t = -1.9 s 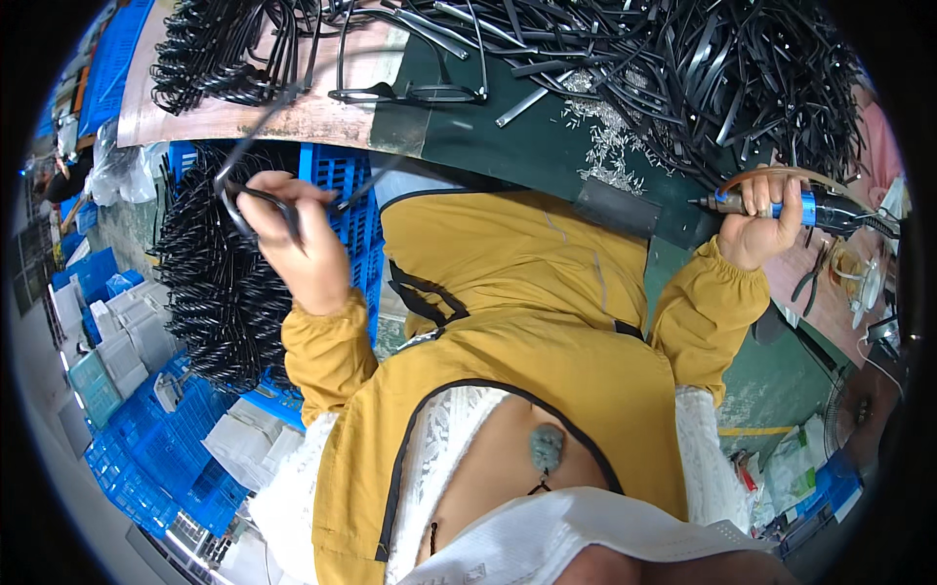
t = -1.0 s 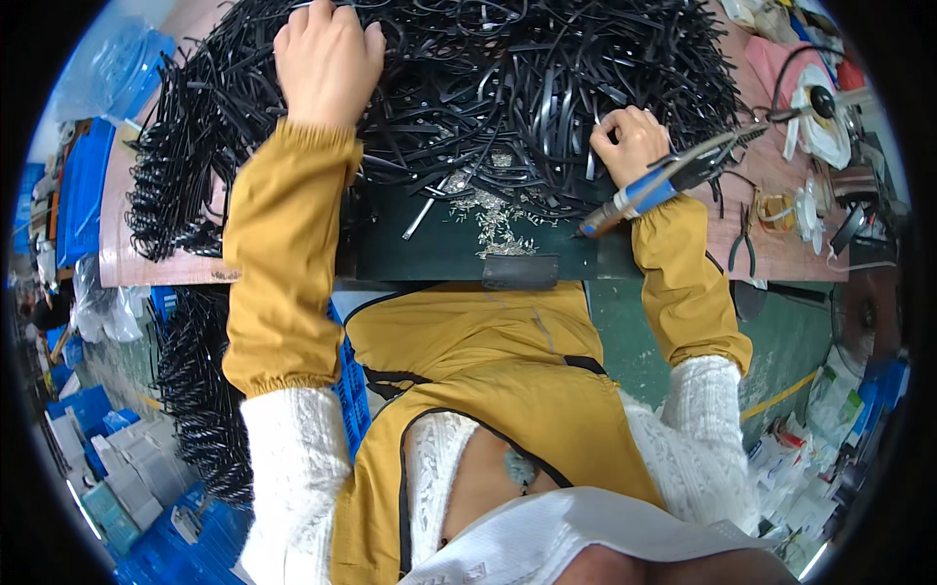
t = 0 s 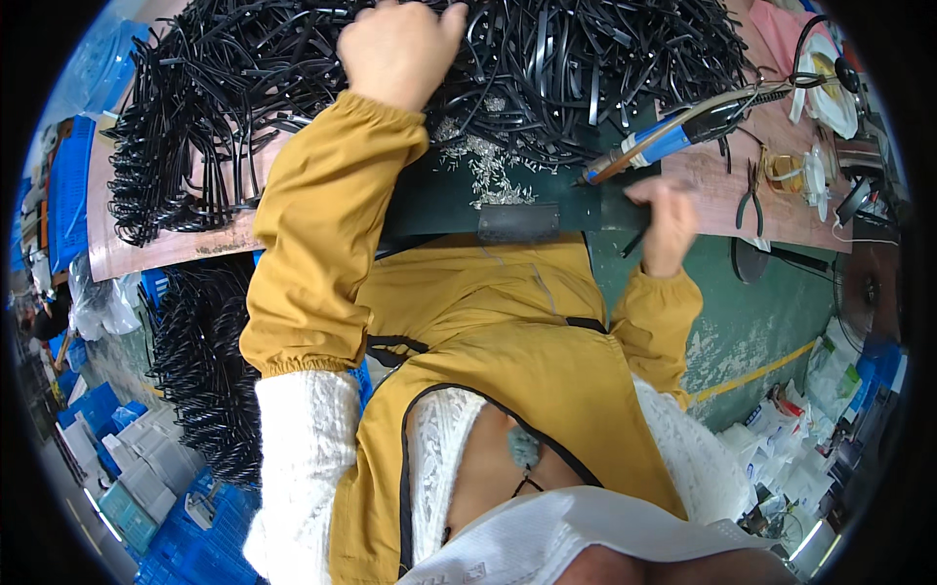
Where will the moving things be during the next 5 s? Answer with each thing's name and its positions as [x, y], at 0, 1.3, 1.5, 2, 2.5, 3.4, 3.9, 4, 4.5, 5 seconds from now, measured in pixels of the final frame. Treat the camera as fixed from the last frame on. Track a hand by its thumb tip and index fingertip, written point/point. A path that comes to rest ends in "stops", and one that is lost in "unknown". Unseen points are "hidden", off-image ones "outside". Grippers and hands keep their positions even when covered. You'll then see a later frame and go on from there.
blue and black electric screwdriver: [666, 139] [666, 139] [666, 139] [666, 139] [666, 139] [666, 139] [666, 139] [666, 139] [627, 132] [624, 192]
black eyeglass front frame: hidden [477, 275] [481, 276] [396, 245] [402, 233] [508, 292] [489, 274] [507, 266] [500, 273] [517, 296]
black temple arm: [641, 234] [582, 183] [581, 201] [506, 276] [507, 280] [527, 339] [490, 389] [532, 373] [450, 372] [414, 313]
black temple arm: hidden hidden hidden hidden hidden [535, 181] [455, 175] [455, 175] [459, 175] [472, 189]
left hand: [435, 0]/outside [512, 283]/[476, 244] [515, 280]/[480, 246] [399, 213]/[411, 186] [386, 196]/[434, 194] [516, 253]/[542, 253] [500, 220]/[523, 216] [510, 207]/[523, 192] [505, 236]/[528, 236] [527, 247]/[541, 249]
right hand: [665, 190]/[649, 193] [520, 197]/[524, 189] [516, 198]/[518, 194] [430, 106]/[403, 99] [469, 23]/[463, 13] [522, 206]/[525, 200] [684, 181]/[663, 166] [705, 145]/[686, 126] [677, 97]/[635, 84] [661, 217]/[620, 161]

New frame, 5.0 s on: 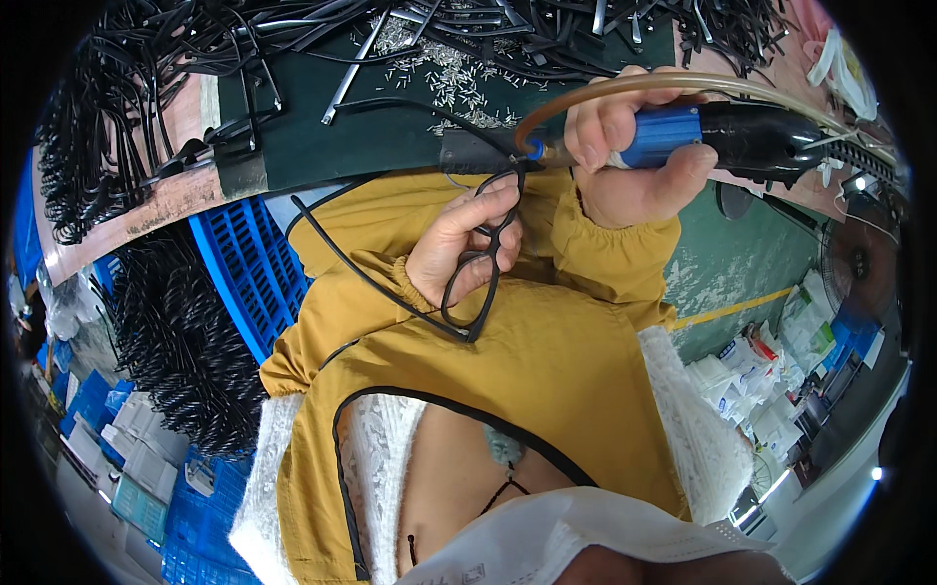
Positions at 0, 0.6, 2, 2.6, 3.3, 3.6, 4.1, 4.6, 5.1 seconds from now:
blue and black electric screwdriver: [671, 136] [675, 49] [718, 75] [719, 64] stops
black eyeglass front frame: [493, 246] [470, 224] [171, 298] [173, 171] hidden hidden hidden hidden hidden
black temple arm: [366, 275] [369, 322] [117, 231] hidden hidden hidden hidden hidden hidden
black temple arm: [432, 111] [391, 71] [230, 230] hidden hidden hidden hidden hidden hidden
black eyeglass front frame: hidden hidden hidden hidden hidden hidden [357, 76] [428, 218] [439, 221]
black temple arm: hidden hidden hidden hidden outside [814, 71] [649, 129] [565, 100] [553, 102]
left hand: [507, 184]/[524, 186] [469, 167]/[515, 163] [173, 270]/[152, 262] [170, 181]/[128, 174] unknown
right hand: [709, 176]/[651, 85] [735, 36]/outside [761, 70]/[723, 41] outside outside [816, 60]/[809, 43] [566, 115]/[559, 123] [494, 115]/[494, 102] [494, 120]/[495, 109]

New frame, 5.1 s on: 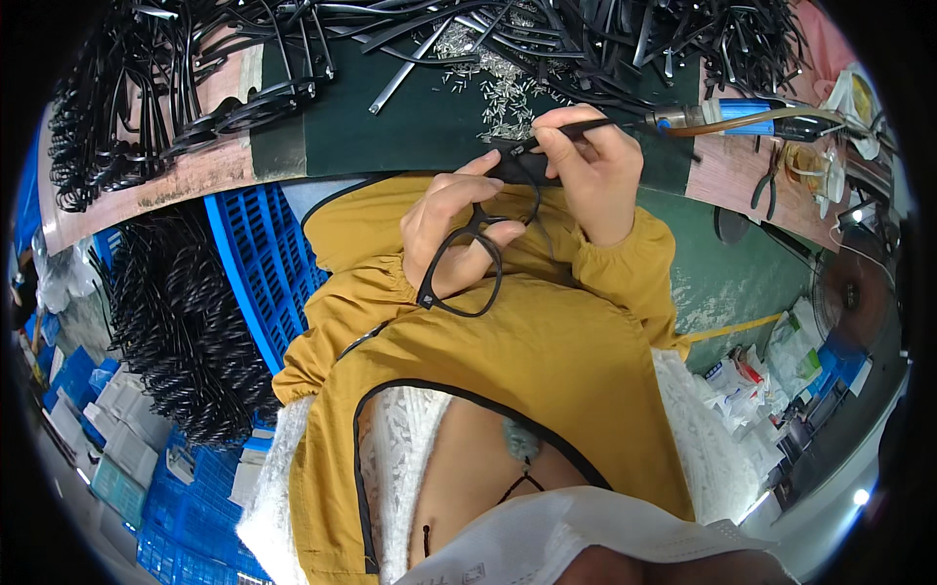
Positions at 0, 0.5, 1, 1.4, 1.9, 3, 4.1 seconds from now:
blue and black electric screwdriver: [745, 117] [745, 117] [745, 117] [745, 117] [745, 117] [745, 117] [687, 89]
black eyeglass front frame: [480, 224] [475, 220] [373, 158] [384, 163] [510, 237] [489, 216] [501, 223]
black temple arm: [596, 124] [601, 146] [525, 209] [532, 204] [507, 318] [520, 381] [471, 395]
black temple arm: hidden hidden hidden hidden [598, 134] hidden [429, 104]
left hand: [527, 230]/[489, 184] [520, 225]/[478, 176] [381, 127]/[397, 107] [354, 109]/[415, 110] [523, 199]/[555, 200] [514, 164]/[534, 144] [510, 181]/[535, 179]
right hand: [540, 134]/[541, 124] [534, 137]/[535, 130] [463, 16]/outside [502, 4]/outside [559, 149]/[561, 138] [778, 170]/[773, 147] [717, 57]/[699, 31]

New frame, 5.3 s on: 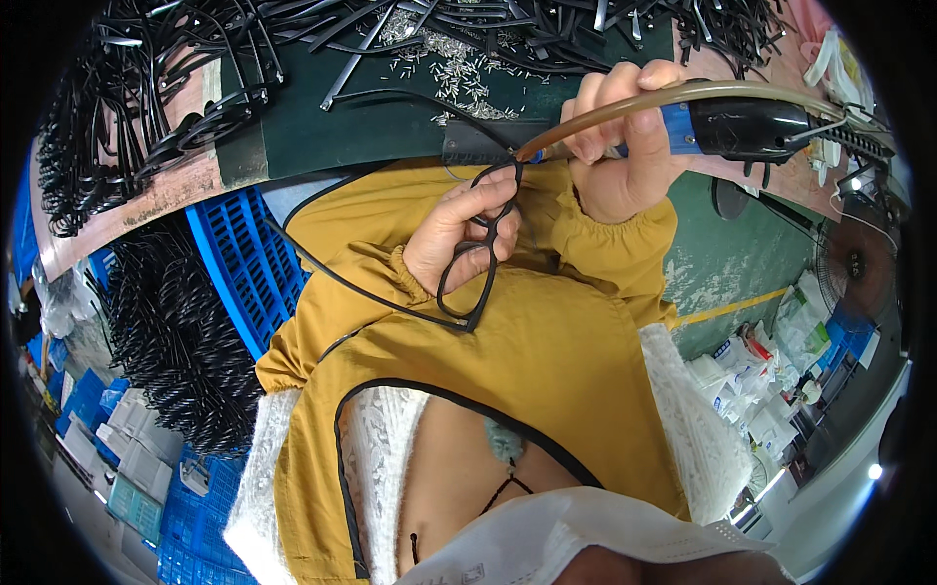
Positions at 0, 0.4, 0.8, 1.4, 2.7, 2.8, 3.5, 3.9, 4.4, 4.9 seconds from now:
blue and black electric screwdriver: [676, 127] [670, 106] [681, 39] [647, 67] [704, 54] [700, 56] [712, 70] stops
black eyeglass front frame: [490, 238] [493, 237] [441, 145] [452, 232] [232, 107] [224, 103] hidden hidden hidden hidden
black temple arm: [356, 288] [356, 286] [413, 313] [512, 356] hidden hidden hidden hidden hidden hidden
black temple arm: [432, 102] [432, 97] [603, 280] [565, 195] hidden hidden hidden hidden hidden hidden
black eyeglass front frame: hidden hidden hidden hidden hidden hidden outside [404, 11] [469, 172] [394, 153]
black temple arm: hidden hidden hidden hidden hidden hidden [787, 158] [716, 177] [632, 155] [602, 115]
left hand: [507, 175]/[523, 174] [505, 175]/[527, 184] [461, 158]/[474, 106] [483, 208]/[490, 194] [225, 80]/[231, 75] [206, 67]/[218, 78] outside outside [458, 143]/[475, 129] [418, 111]/[398, 97]
right hand: [633, 112]/[643, 77] [631, 84]/[632, 78] outside [610, 29]/[605, 5] [753, 77]/[698, 21] [766, 84]/[695, 11] [742, 65]/[741, 59] [758, 181]/[764, 175] [593, 125]/[596, 112] [527, 121]/[533, 117]

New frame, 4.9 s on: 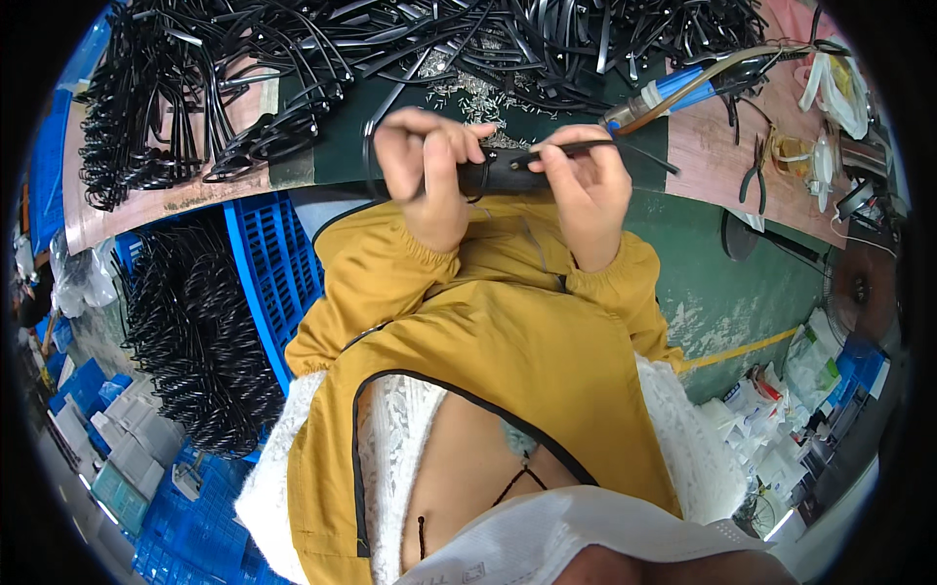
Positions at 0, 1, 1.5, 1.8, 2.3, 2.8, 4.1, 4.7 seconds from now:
blue and black electric screwdriver: [685, 89] [685, 89] [685, 89] [685, 89] [685, 89] [685, 89] [644, 84] [605, 136]
black eyeglass front frame: [427, 165] [386, 165] [381, 171] [384, 169] [491, 241] [496, 239] [503, 254] [489, 255]
black temple arm: [600, 145] [531, 161] [500, 215] [490, 223] [489, 321] [544, 314] [403, 266] [386, 268]
black temple arm: hidden hidden outside [515, 126] [585, 146] [539, 123] [456, 130] [437, 137]
left hand: [449, 133]/[433, 121] [402, 153]/[390, 125] [356, 125]/[407, 125] [355, 122]/[409, 125] [500, 201]/[532, 202] [502, 200]/[538, 206] [507, 199]/[526, 204] [499, 200]/[519, 204]
right hand: [537, 149]/[542, 146] [501, 176]/[467, 135] outside [523, 128]/[491, 118] [535, 158]/[535, 143] [517, 150]/[522, 141] [697, 68]/[650, 34] [620, 153]/[596, 104]

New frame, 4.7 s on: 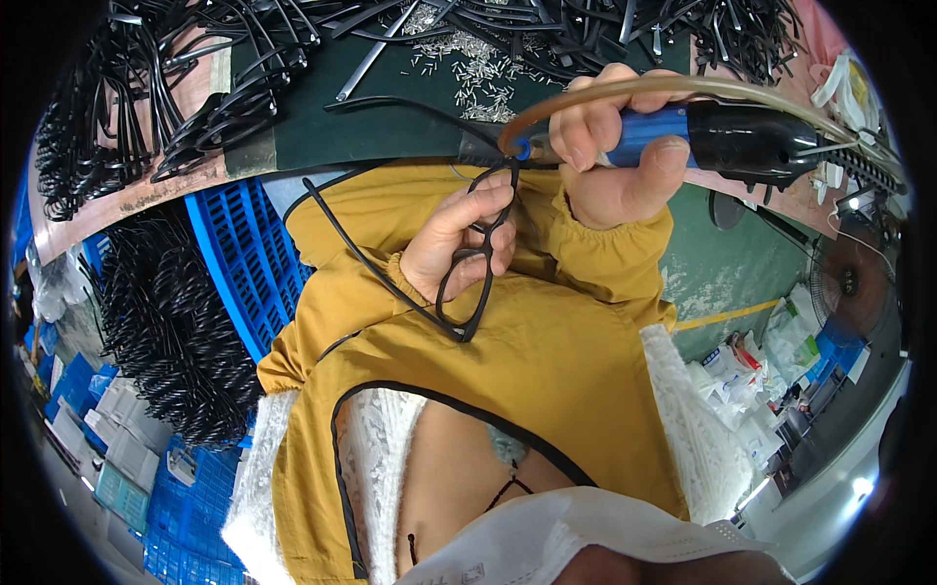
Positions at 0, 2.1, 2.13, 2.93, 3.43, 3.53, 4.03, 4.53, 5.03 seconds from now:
blue and black electric screwdriver: [656, 136] [636, 63] [634, 63] [676, 101] [715, 83] [715, 88] [711, 82] [700, 76] [696, 103]
black eyeglass front frame: [486, 246] [456, 224] [456, 224] [419, 203] [159, 199] [157, 185] hidden hidden hidden
black temple arm: [367, 263] [516, 352] [516, 351] [489, 302] hidden hidden hidden hidden hidden
black temple arm: [425, 107] [575, 222] [575, 221] [569, 191] hidden hidden hidden hidden hidden
stack of black glasses: [224, 117] [224, 117] [224, 117] [224, 117] [224, 117] [224, 117] [162, 197] [158, 144] [168, 123]
left hand: [499, 183]/[520, 185] [476, 204]/[489, 194] [476, 204]/[488, 195] [441, 197]/[451, 187] [173, 191]/[107, 207] [177, 175]/[109, 175] [127, 155]/[157, 163] [136, 94]/[143, 130] [106, 125]/[99, 114]
right hand: [673, 161]/[640, 89] [680, 19]/outside [672, 17]/outside [718, 93]/[651, 61] [737, 77]/[706, 40] [738, 80]/[709, 41] [731, 74]/[704, 48] [728, 73]/[695, 43] [676, 9]/outside

